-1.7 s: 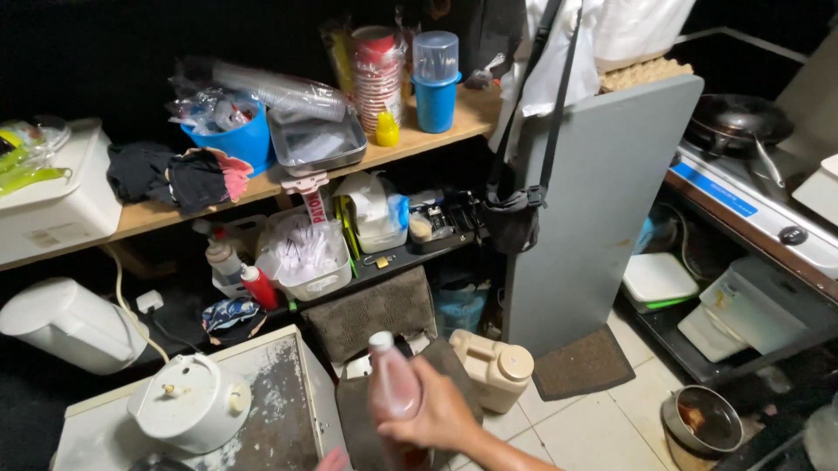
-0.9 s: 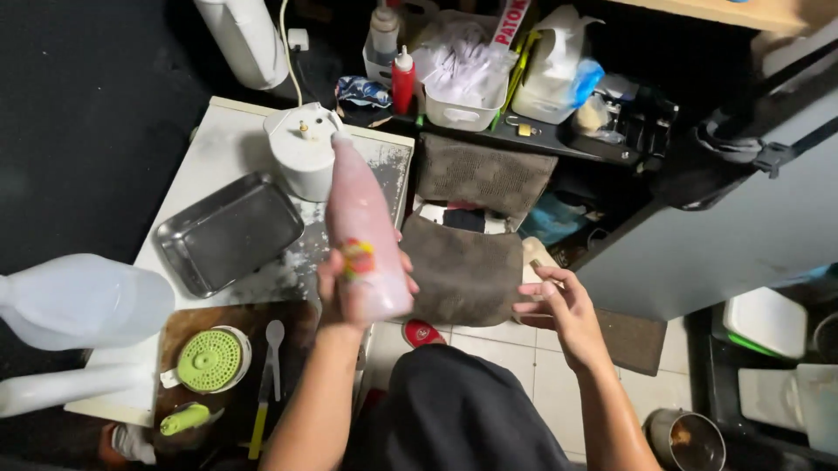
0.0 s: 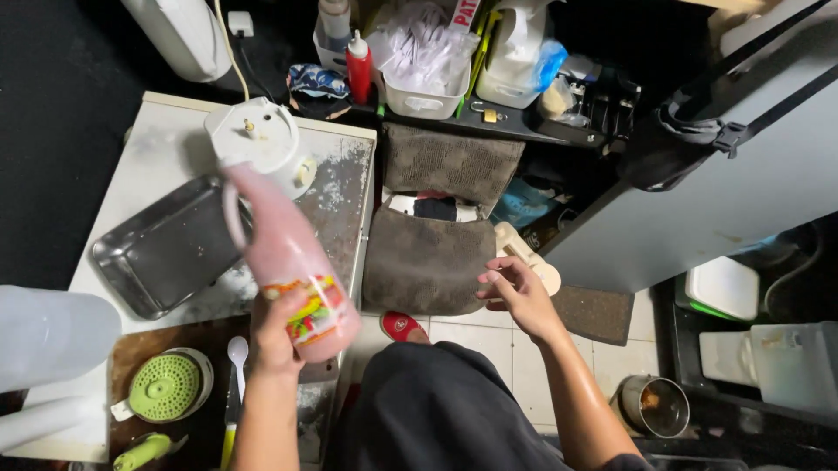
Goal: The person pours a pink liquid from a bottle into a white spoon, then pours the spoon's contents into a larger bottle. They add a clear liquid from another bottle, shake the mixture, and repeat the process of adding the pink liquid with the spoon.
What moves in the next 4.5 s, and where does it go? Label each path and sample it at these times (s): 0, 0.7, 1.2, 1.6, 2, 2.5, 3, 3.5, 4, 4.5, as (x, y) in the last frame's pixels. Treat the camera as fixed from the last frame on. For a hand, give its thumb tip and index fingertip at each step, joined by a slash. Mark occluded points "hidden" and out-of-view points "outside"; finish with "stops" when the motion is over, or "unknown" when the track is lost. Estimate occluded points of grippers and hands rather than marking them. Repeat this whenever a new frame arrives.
pink-liquid bottle with handle and colorful label: (288, 264) (303, 245) (333, 205) (361, 163) (375, 186) (373, 199) (386, 209) (401, 202) (410, 215) (354, 255)
small white bottle cap: (233, 162) (278, 130) (314, 105) (387, 74) hidden hidden hidden (449, 133) (451, 149) hidden
left hand: (296, 281)/(288, 270) (307, 259)/(309, 245) (343, 238)/(261, 206) (311, 307)/(267, 279) (309, 313)/(276, 285) (298, 329)/(270, 300) (295, 341)/(269, 310) (288, 351)/(263, 320) (292, 348)/(266, 318) (352, 310)/(302, 278)
right hand: (489, 273)/(487, 267) (475, 300)/(475, 308) (339, 231)/(323, 200) (360, 166)/(354, 147) (389, 157)/(356, 162) (395, 174)/(355, 188) (410, 179)/(370, 194) (403, 188)/(400, 183) (411, 197)/(405, 199) (361, 264)/(367, 229)

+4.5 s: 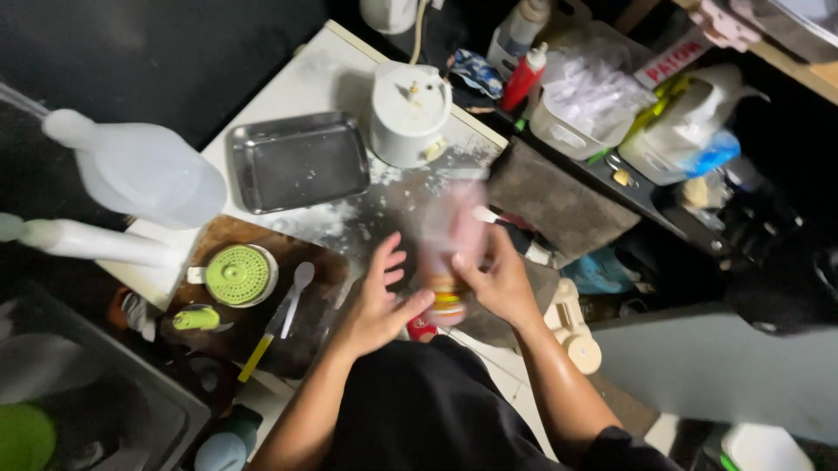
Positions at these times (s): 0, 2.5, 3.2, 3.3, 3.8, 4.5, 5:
pink-liquid bottle with handle and colorful label: (452, 249) (320, 221) (330, 223) (373, 262) (461, 285) (506, 274) (528, 275)
small white bottle cap: hidden hidden (237, 170) (328, 157) (496, 192) (581, 208) (596, 232)
left hand: (431, 298)/(396, 246) (272, 175)/(280, 173) (341, 223)/(336, 218) (374, 263)/(371, 243) (430, 336)/(412, 235) (384, 328)/(373, 250) (378, 333)/(368, 259)
right hand: (457, 260)/(473, 231) (535, 289)/(530, 291) (522, 287)/(513, 284) (493, 289)/(486, 281) (452, 294)/(453, 265) (516, 275)/(496, 257) (551, 263)/(526, 256)

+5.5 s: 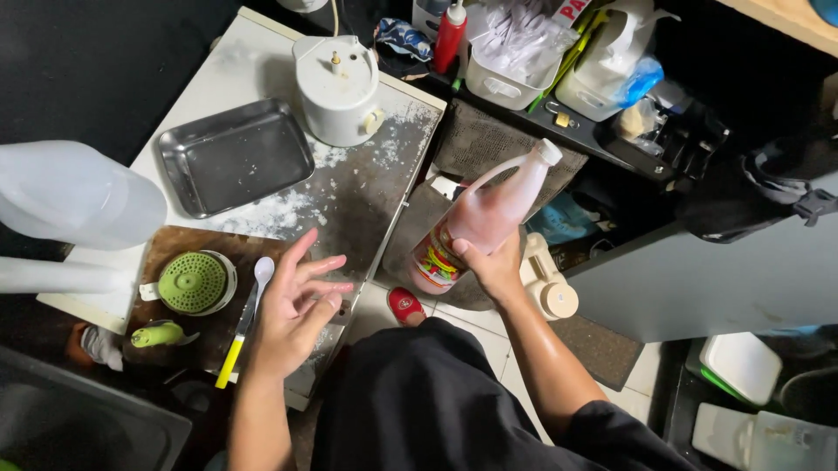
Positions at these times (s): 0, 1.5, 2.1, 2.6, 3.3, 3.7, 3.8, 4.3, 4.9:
pink-liquid bottle with handle and colorful label: (481, 222) (499, 191) (492, 163) (363, 188) (335, 223) (327, 251) (326, 249) (327, 251) (322, 242)
small white bottle cap: (546, 153) hidden (551, 97) (347, 157) (326, 172) (317, 201) (319, 209) (319, 222) (341, 176)
left hand: (337, 300)/(314, 234) (344, 266)/(335, 222) (365, 252)/(355, 214) (353, 187)/(334, 173) (327, 197)/(331, 210) (324, 223)/(325, 239) (323, 223)/(322, 243) (334, 229)/(327, 249) (324, 233)/(320, 253)
right hand: (450, 245)/(482, 207) (531, 171)/(490, 160) (487, 169)/(491, 159) (361, 227)/(349, 173) (305, 188)/(349, 174) (329, 219)/(328, 205) (335, 215)/(323, 212) (351, 235)/(312, 231) (349, 192)/(336, 177)

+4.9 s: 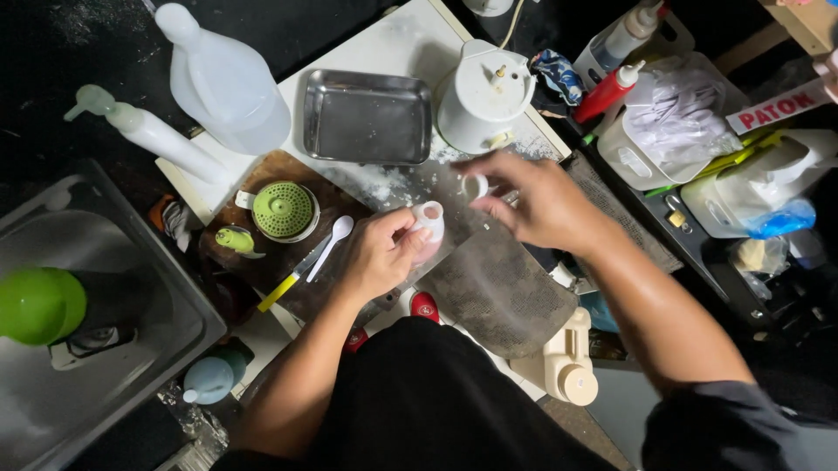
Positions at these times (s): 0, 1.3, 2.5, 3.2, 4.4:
pink-liquid bottle with handle and colorful label: (422, 235) (444, 232) (451, 247) (448, 245) (449, 240)
white plastic spoon: (334, 239) (338, 234) (357, 239) stops
left hand: (429, 229)/(415, 244) (343, 247)/(335, 243) (337, 255)/(336, 247) (342, 248)/(341, 244) (344, 244)/(343, 243)
right hand: (473, 205)/(470, 187) (416, 256)/(453, 207) (454, 280)/(453, 228) (465, 277)/(456, 231) (471, 275)/(460, 224)

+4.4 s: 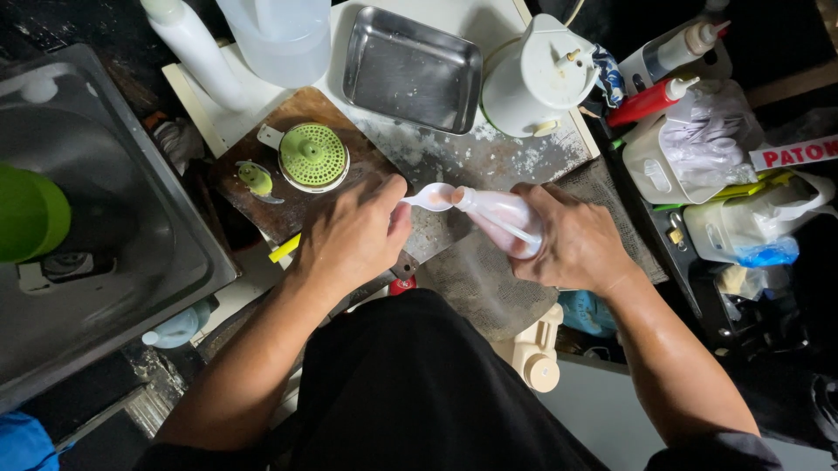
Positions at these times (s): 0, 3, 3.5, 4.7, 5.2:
pink-liquid bottle with handle and colorful label: (504, 221) (469, 199) stops
white plastic spoon: (418, 199) (497, 325) (387, 206) (384, 213) (367, 217)
left hand: (410, 208)/(405, 206) (286, 287)/(222, 302) (354, 220)/(336, 224) (354, 227)/(342, 238) (337, 227)/(316, 246)
right hand: (521, 261)/(519, 207) (442, 209)/(462, 189) (446, 210)/(485, 181) (444, 210)/(476, 183) (445, 205)/(487, 178)

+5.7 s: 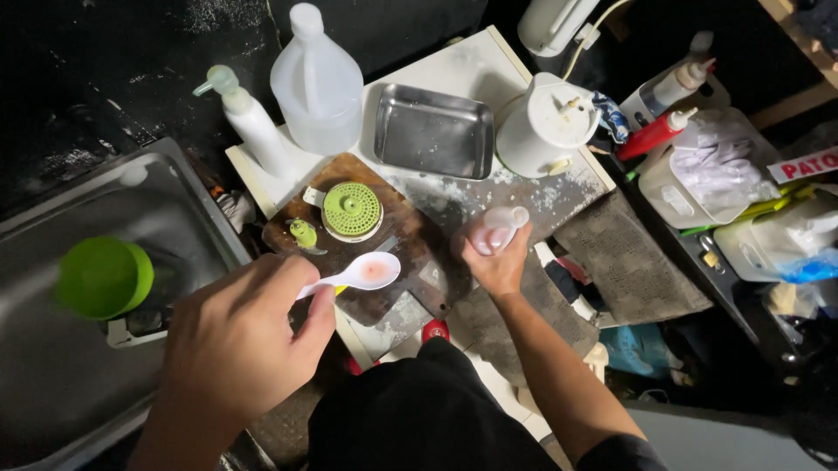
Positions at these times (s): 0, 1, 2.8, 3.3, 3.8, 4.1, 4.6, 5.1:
white plastic spoon: (346, 277) (292, 314) hidden hidden hidden (359, 294) (390, 263) (408, 254)
left hand: (319, 288)/(306, 299) (264, 331)/(244, 342) unknown
right hand: (465, 240)/(510, 215) (461, 241)/(505, 220) (458, 236)/(510, 220) (456, 235)/(511, 217) (458, 238)/(507, 221) (459, 240)/(507, 225) (502, 269)/(532, 240) (491, 253)/(499, 231)

